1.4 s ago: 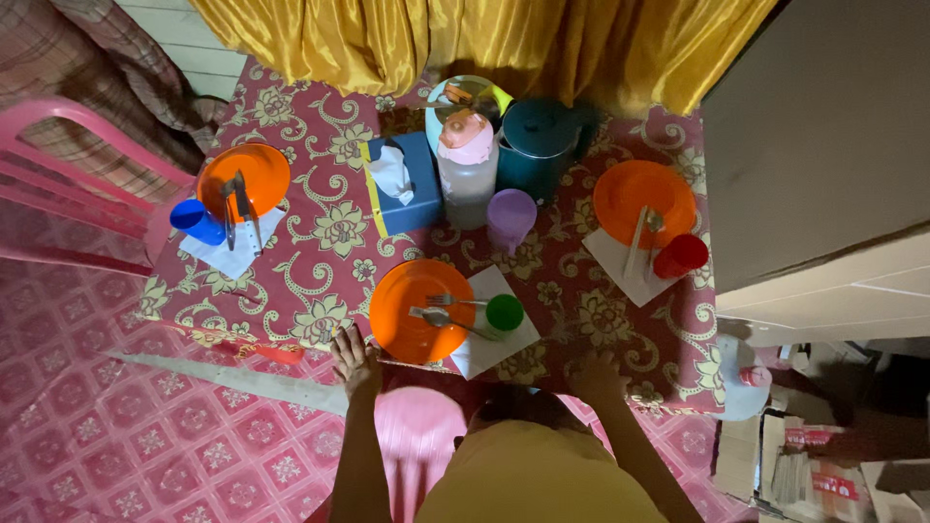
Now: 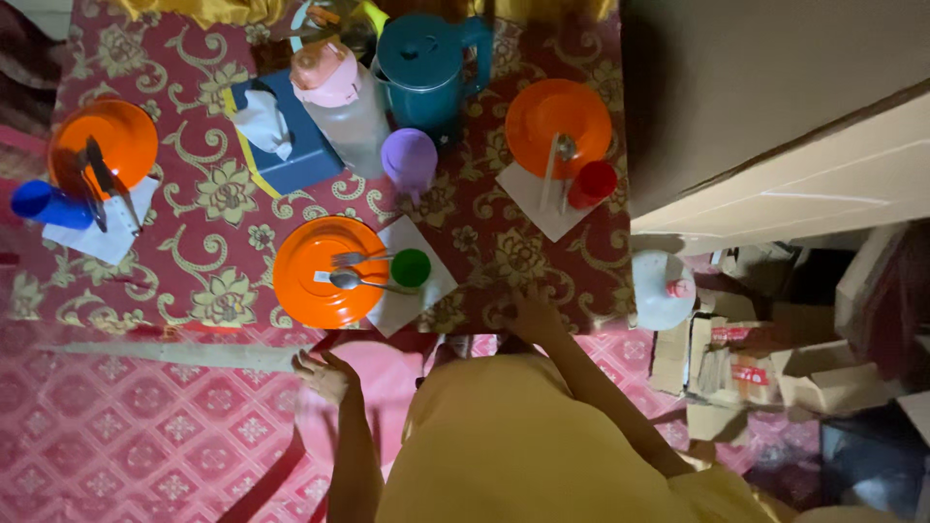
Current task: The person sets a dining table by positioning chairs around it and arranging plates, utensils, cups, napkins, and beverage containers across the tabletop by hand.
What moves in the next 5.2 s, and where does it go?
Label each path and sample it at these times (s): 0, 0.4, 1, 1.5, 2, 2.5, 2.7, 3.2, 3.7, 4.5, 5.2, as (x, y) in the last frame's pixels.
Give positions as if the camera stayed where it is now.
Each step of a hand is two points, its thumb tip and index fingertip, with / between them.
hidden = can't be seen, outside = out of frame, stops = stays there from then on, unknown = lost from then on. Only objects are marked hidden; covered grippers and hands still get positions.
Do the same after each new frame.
left hand: (320, 345)/(296, 345) (380, 342)/(389, 357) (488, 404)/(489, 413) (456, 387)/(464, 382) (366, 322)/(366, 314) (364, 282)/(367, 284) (364, 281)/(366, 284) (365, 283)/(365, 285) (362, 281)/(364, 285) (356, 284)/(357, 289) (347, 287)/(343, 292)
right hand: (497, 320)/(515, 283) (529, 325)/(529, 293) (540, 328)/(530, 300) (476, 281)/(479, 261) (363, 239)/(359, 229) (370, 262)/(367, 257) (370, 264)/(366, 260) (363, 267)/(364, 265) (365, 266)/(364, 264) (365, 261)/(363, 258) (364, 262)/(360, 257)

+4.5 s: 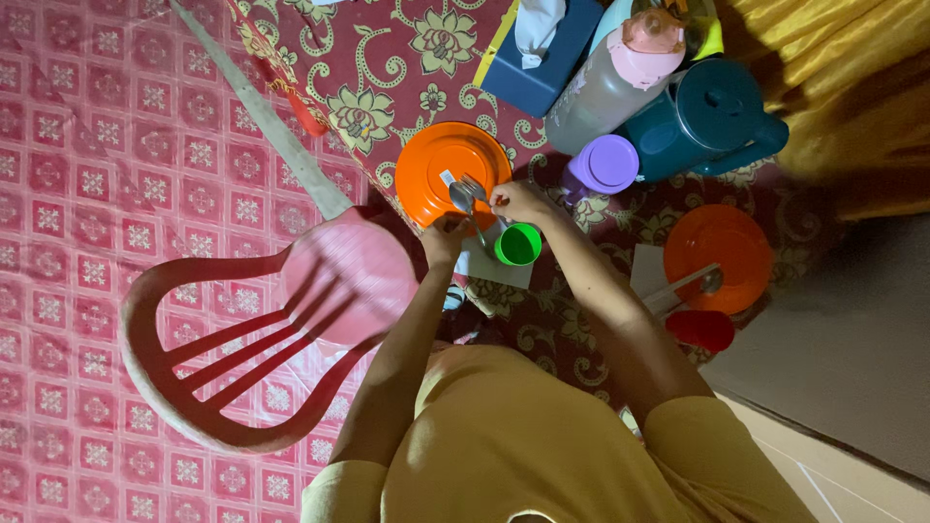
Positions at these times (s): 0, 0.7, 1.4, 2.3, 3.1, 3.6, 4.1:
left hand: (467, 221)/(462, 222) (460, 218)/(452, 217) (443, 223)/(440, 236) (518, 349)/(525, 344) (526, 350)/(541, 350) (526, 353)/(541, 351) (536, 358)/(548, 352)
right hand: (493, 211)/(493, 206) (491, 211)/(491, 201) (524, 203)/(526, 196) (549, 356)/(556, 341) (530, 360)/(554, 336) (532, 361)/(554, 333) (542, 361)/(562, 325)

